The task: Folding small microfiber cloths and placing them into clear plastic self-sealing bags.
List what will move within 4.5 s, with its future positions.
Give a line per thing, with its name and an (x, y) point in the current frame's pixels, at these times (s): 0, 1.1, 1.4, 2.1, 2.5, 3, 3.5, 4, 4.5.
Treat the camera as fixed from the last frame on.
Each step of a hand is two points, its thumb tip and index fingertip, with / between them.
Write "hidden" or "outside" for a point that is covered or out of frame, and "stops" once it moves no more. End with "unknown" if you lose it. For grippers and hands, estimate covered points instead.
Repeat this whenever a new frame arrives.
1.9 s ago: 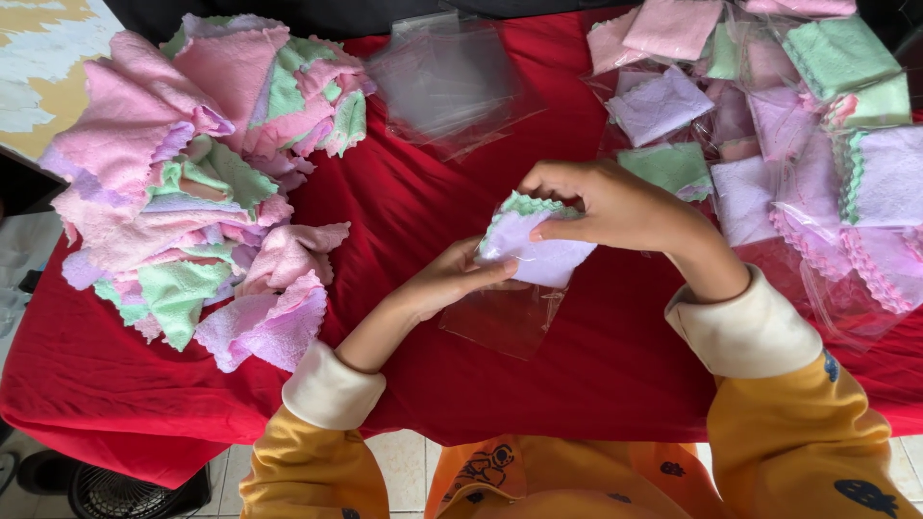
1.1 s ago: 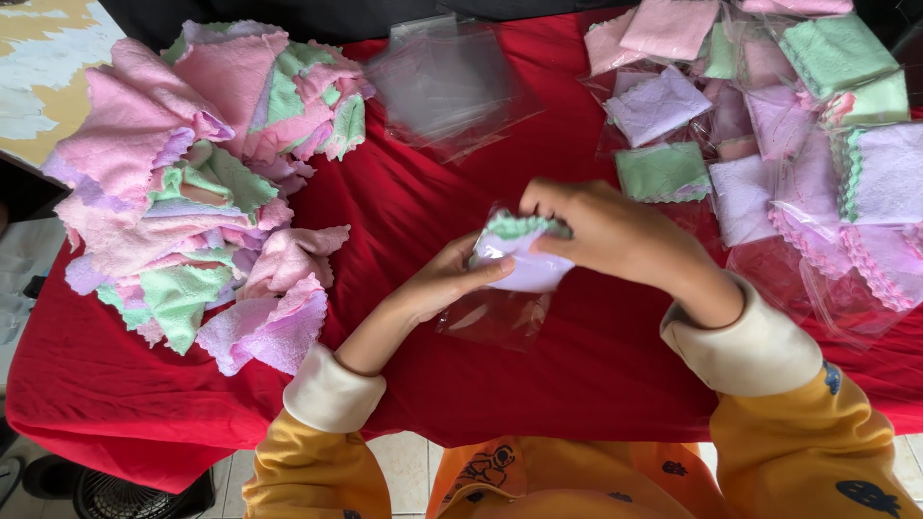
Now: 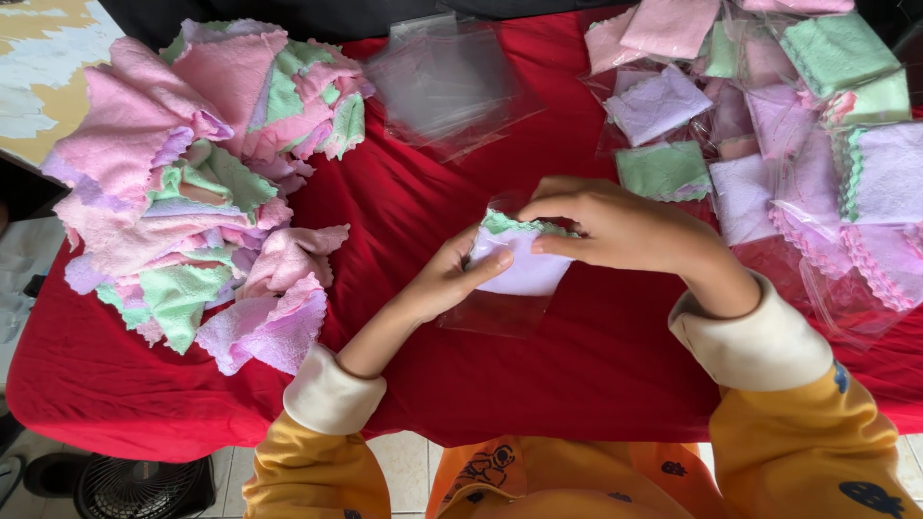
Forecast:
lavender cloth with green edge: (519, 257) (488, 232) (503, 224) (494, 243) (503, 240) (491, 226) (489, 227) (488, 221) (687, 110)
clear plastic bag: (503, 274) (479, 218) (494, 199) (487, 221) (500, 208) (489, 201) (488, 206) (485, 200) (689, 98)
left hand: (513, 252)/(522, 234) (461, 213)/(450, 160) (461, 210)/(458, 198) (465, 209)/(454, 210) (467, 206)/(438, 175) (493, 231)/(475, 186) (497, 228)/(475, 192) (442, 199)/(434, 184) (469, 212)/(464, 191)
right hand: (531, 242)/(519, 228) (524, 199)/(518, 182) (524, 187)/(532, 174) (517, 202)/(519, 194) (526, 184)/(527, 184) (492, 226)/(491, 183) (493, 230)/(491, 183) (510, 219)/(523, 169) (717, 142)/(724, 74)

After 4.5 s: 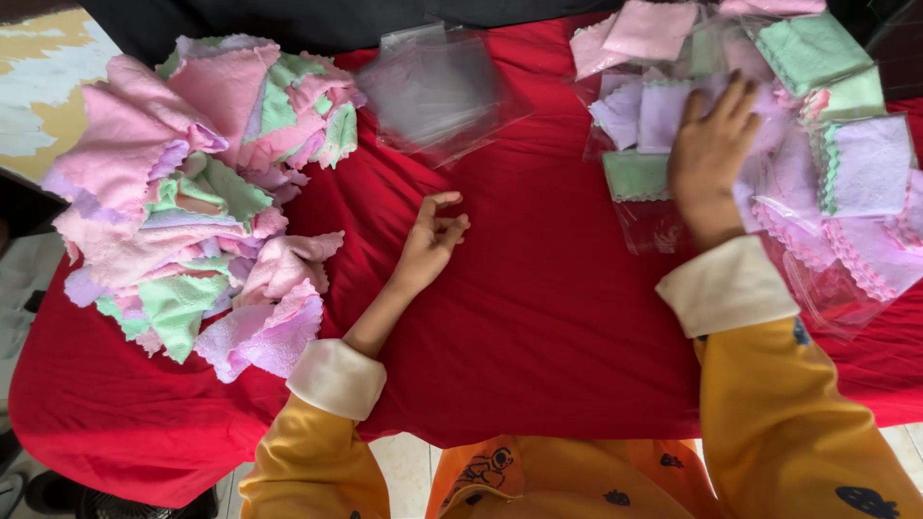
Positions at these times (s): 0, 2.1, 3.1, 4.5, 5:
pink and lavender cloth: (118, 150) hidden (492, 194) (497, 229) (494, 228)
pink cloth with lavender underside: (162, 99) hidden (188, 139) stops
right hand: (703, 146)/(708, 80) (546, 176)/(545, 159) (562, 204)/(561, 203) (546, 209)/(571, 168) (541, 210)/(530, 177)

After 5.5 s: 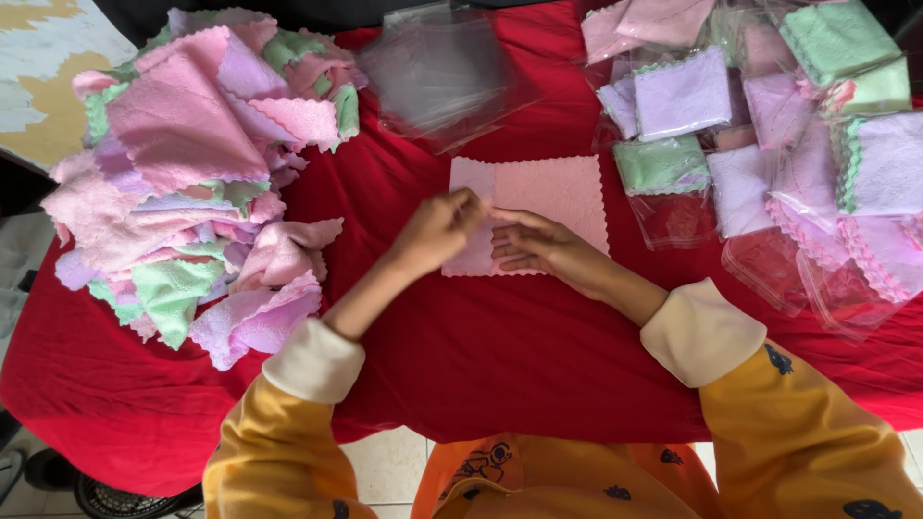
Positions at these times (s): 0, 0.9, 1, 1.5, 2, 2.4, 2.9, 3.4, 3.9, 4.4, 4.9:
pink and lavender cloth: (526, 215) (529, 215) (529, 215) (525, 215) (498, 210) (487, 206) (481, 213) (485, 217) (486, 214) (489, 228) (490, 218)
left hand: (488, 210)/(488, 209) (490, 164)/(495, 147) (489, 169)/(496, 153) (504, 213)/(487, 172) (458, 159)/(465, 154) (460, 172)/(460, 173) (462, 196)/(478, 160) (479, 243)/(474, 186) (459, 264)/(462, 253) (480, 308)/(480, 246) (466, 204)/(464, 210)
right hand: (512, 233)/(491, 216) (512, 265)/(496, 260) (512, 266)/(498, 261) (584, 260)/(590, 228) (527, 224)/(511, 199) (473, 243)/(447, 238) (475, 212)/(478, 170) (495, 265)/(509, 200) (532, 277)/(509, 228) (521, 249)/(516, 248) (505, 194)/(508, 198)

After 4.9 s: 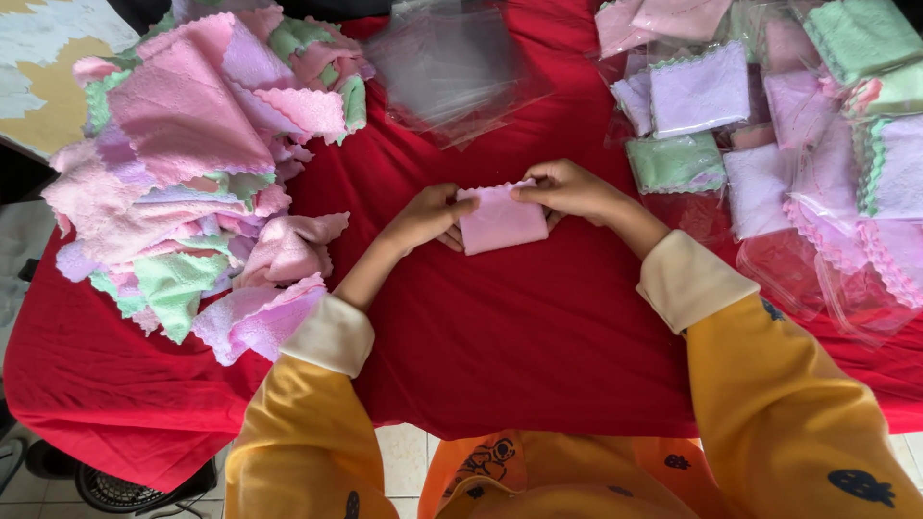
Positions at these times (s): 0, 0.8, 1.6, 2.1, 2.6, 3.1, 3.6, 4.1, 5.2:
pink and lavender cloth: (502, 218) (506, 223) (507, 216) (507, 216) (507, 216) (507, 216) (505, 222) (528, 211) (578, 193)
clear plastic bag: hidden hidden (457, 76) (461, 79) (601, 149) (535, 208) (527, 230) (547, 268) (539, 274)
left hand: (475, 203)/(473, 208) (521, 218)/(501, 174) (483, 109)/(482, 76) (451, 96)/(456, 85) (581, 209)/(580, 205) (503, 195)/(510, 167) (509, 205)/(520, 207) (534, 233)/(545, 238) (539, 240)/(553, 232)
right hand: (515, 193)/(517, 197) (486, 233)/(481, 195) (552, 194)/(550, 154) (561, 182)/(552, 152) (621, 129)/(599, 118) (553, 214)/(532, 207) (512, 156)/(497, 172) (545, 201)/(529, 188) (574, 204)/(550, 149)

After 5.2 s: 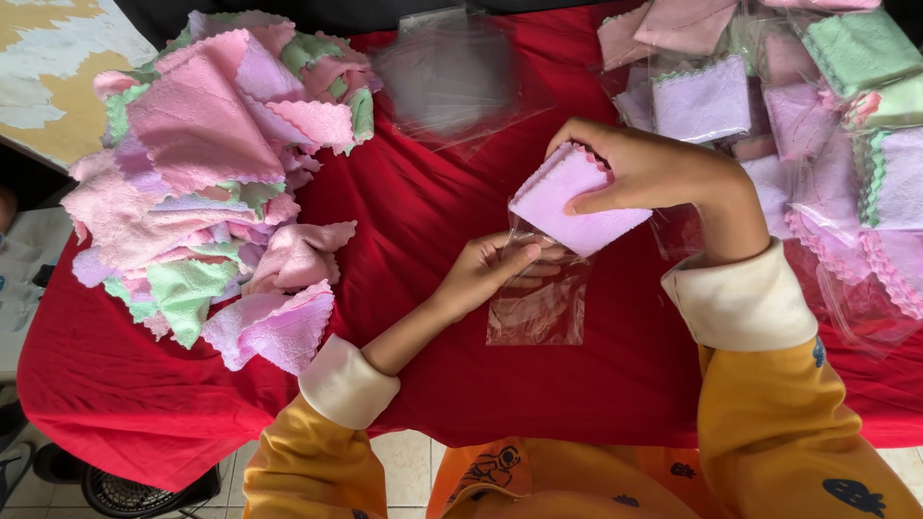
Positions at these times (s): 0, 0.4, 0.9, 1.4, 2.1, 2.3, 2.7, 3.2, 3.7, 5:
pink and lavender cloth: (577, 202) (580, 216) (583, 230) (576, 231) (550, 226) (535, 224) (527, 219) (522, 225) (522, 224) (512, 245)
clear plastic bag: (539, 281) (538, 288) (535, 295) (538, 288) (524, 288) (512, 286) (507, 285) (501, 278) (506, 271) (505, 265)
left hand: (539, 248)/(554, 240) (536, 249)/(551, 230) (537, 262)/(554, 233) (533, 266)/(542, 236) (543, 258)/(550, 244) (522, 249)/(542, 238) (516, 239)/(535, 238) (514, 240)/(527, 229) (513, 239)/(525, 228) (511, 241)/(521, 219)
right hand: (573, 212)/(550, 159) (541, 218)/(526, 176) (547, 234)/(525, 203) (545, 238)/(529, 213) (541, 231)/(514, 183) (534, 226)/(508, 178) (530, 233)/(504, 174) (541, 243)/(512, 181) (534, 222)/(519, 182) (514, 244)/(509, 219)

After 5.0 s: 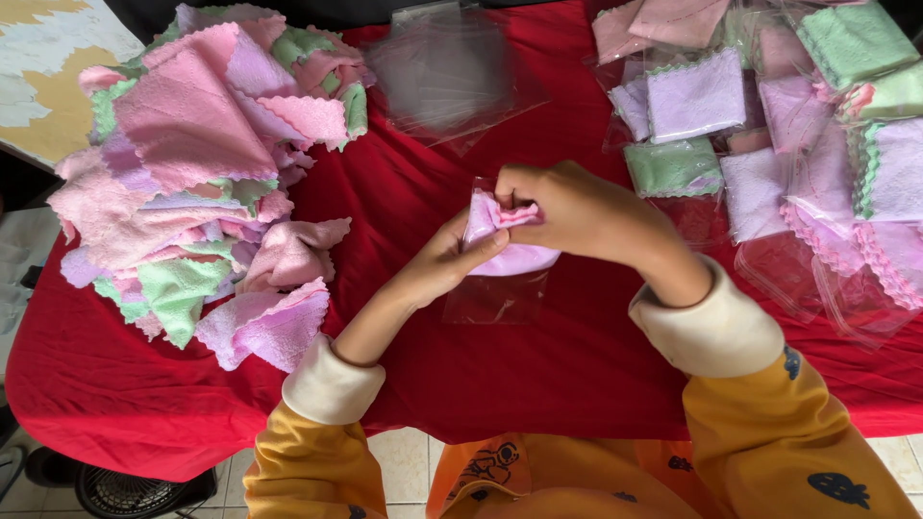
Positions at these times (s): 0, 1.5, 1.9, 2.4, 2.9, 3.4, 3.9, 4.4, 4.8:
pink and lavender cloth: (508, 239) (503, 264) (506, 281) (512, 252) (506, 259) (501, 201) (496, 175) (493, 171) (481, 176)
clear plastic bag: (500, 259) (498, 255) (504, 270) (514, 236) (512, 242) (513, 187) (517, 165) (513, 163) (501, 172)
left hand: (506, 235)/(517, 213) (503, 243)/(516, 197) (514, 245)/(526, 198) (509, 247)/(518, 226) (502, 251)/(518, 206) (471, 206)/(473, 170) (496, 227)/(492, 210) (482, 218)/(478, 202) (474, 205)/(472, 189)
right hand: (510, 238)/(505, 213) (506, 238)/(498, 245) (514, 257)/(512, 261) (528, 233)/(510, 230) (512, 245)/(497, 247) (535, 180)/(519, 181) (536, 186)/(521, 153) (531, 179)/(518, 151) (515, 200)/(510, 159)

